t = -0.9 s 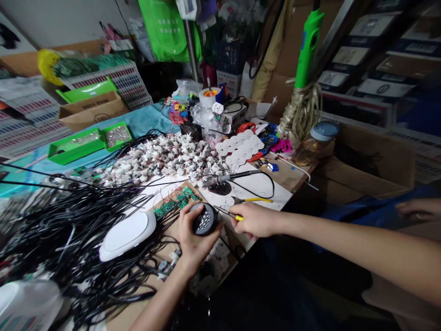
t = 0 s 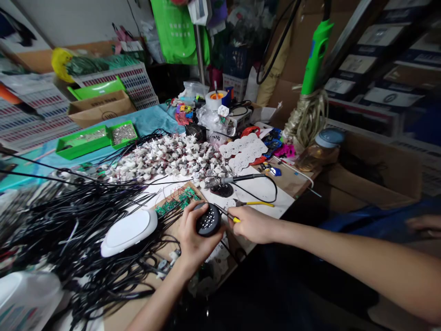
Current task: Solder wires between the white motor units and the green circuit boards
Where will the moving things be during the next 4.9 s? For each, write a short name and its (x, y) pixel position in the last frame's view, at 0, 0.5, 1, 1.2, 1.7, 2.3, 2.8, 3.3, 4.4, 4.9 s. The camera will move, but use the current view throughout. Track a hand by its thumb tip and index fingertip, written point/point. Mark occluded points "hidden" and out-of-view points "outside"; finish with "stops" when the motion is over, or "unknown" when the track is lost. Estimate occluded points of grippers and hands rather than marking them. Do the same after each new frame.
black cylindrical housing: (207, 221) (208, 223) (206, 224) (205, 234) (198, 229) (194, 250) (201, 259) (195, 257) (216, 235) (243, 218)
yellow-handled long-nose pliers: (232, 217) (233, 220) (235, 223) (240, 232) (243, 202) (253, 197) (272, 188) stops
left hand: (220, 223)/(207, 207) (221, 228)/(209, 212) (223, 232)/(210, 216) (219, 242)/(207, 220) (186, 222)/(193, 201) (179, 235)/(199, 209) (191, 245)/(207, 213) (189, 240)/(207, 214) (205, 237)/(214, 203) (234, 217)/(230, 200)

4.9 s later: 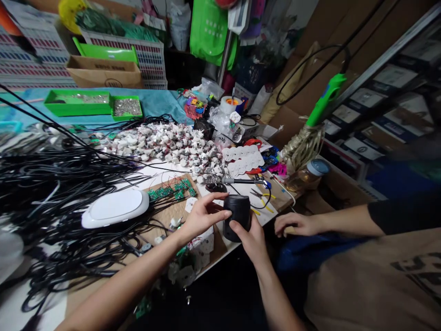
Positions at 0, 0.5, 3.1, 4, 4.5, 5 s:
black cylindrical housing: (237, 217) (234, 219) (271, 171) (271, 176) stops
green electric screwdriver: (324, 101) (324, 101) (324, 101) (324, 101) (329, 92) (316, 51)
left hand: (232, 213)/(228, 198) (226, 198)/(224, 204) (206, 229)/(201, 227) (198, 228)/(195, 227) unknown
right hand: (230, 220)/(237, 209) (230, 219)/(234, 210) (261, 169)/(264, 173) (281, 166)/(284, 171) (308, 107)/(323, 108) (299, 70)/(300, 83)

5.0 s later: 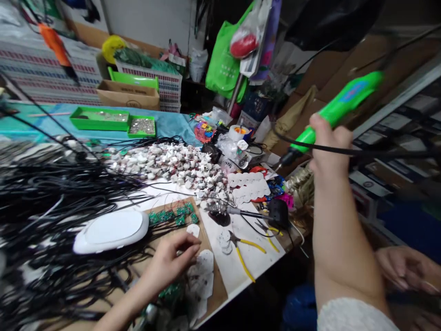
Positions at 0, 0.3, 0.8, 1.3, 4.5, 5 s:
green electric screwdriver: (334, 113) (228, 170) (234, 171) (234, 170) (315, 161) (315, 161)
left hand: (200, 243)/(199, 247) (205, 228)/(209, 227) (217, 226)/(220, 225) (219, 223)/(220, 222) (132, 274)/(141, 270) (177, 258)/(179, 250)
right hand: (310, 116)/(310, 126) (219, 163)/(227, 171) (224, 160)/(230, 170) (224, 161)/(227, 169) unknown

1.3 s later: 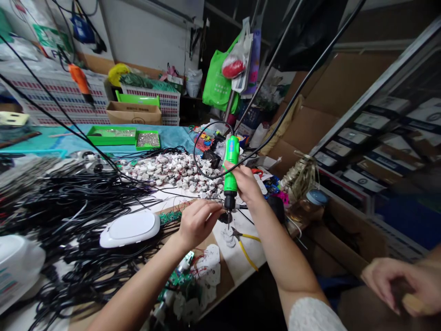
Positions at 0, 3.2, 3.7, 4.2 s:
green electric screwdriver: (231, 166) (298, 159) (298, 159) hidden
white oval plastic lid: (130, 228) (130, 228) (130, 228) (142, 227)
left hand: (222, 210)/(223, 208) (151, 261)/(158, 258) (187, 250)/(188, 244) (152, 243)/(154, 214)

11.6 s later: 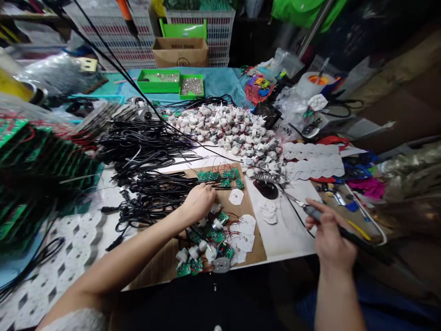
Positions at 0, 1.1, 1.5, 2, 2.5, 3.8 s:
soldering iron: (320, 217) (275, 223) (297, 225) (291, 217) (289, 217) (258, 220)
left hand: (214, 196)/(212, 199) (231, 193)/(228, 195) (236, 189)/(241, 188) (234, 188)/(231, 190) (228, 191)/(225, 194) (224, 191)/(223, 194)
right hand: (326, 210)/(307, 200) (264, 214)/(261, 205) (288, 210)/(286, 203) (278, 200)/(275, 195) (276, 200)/(274, 195) (247, 207)/(243, 202)

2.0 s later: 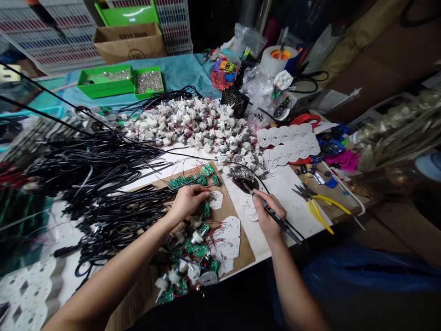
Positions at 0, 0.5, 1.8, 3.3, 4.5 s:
soldering iron: (271, 213) (270, 213) (238, 225) (245, 225) (239, 224)
left hand: (210, 192)/(208, 194) (206, 196)/(204, 200) (202, 197)/(201, 200) (207, 193)/(207, 194) (204, 194)/(205, 197)
right hand: (256, 197)/(253, 191) (255, 197)/(252, 192) (225, 213)/(221, 207) (234, 212)/(230, 205) (225, 211)/(223, 204)

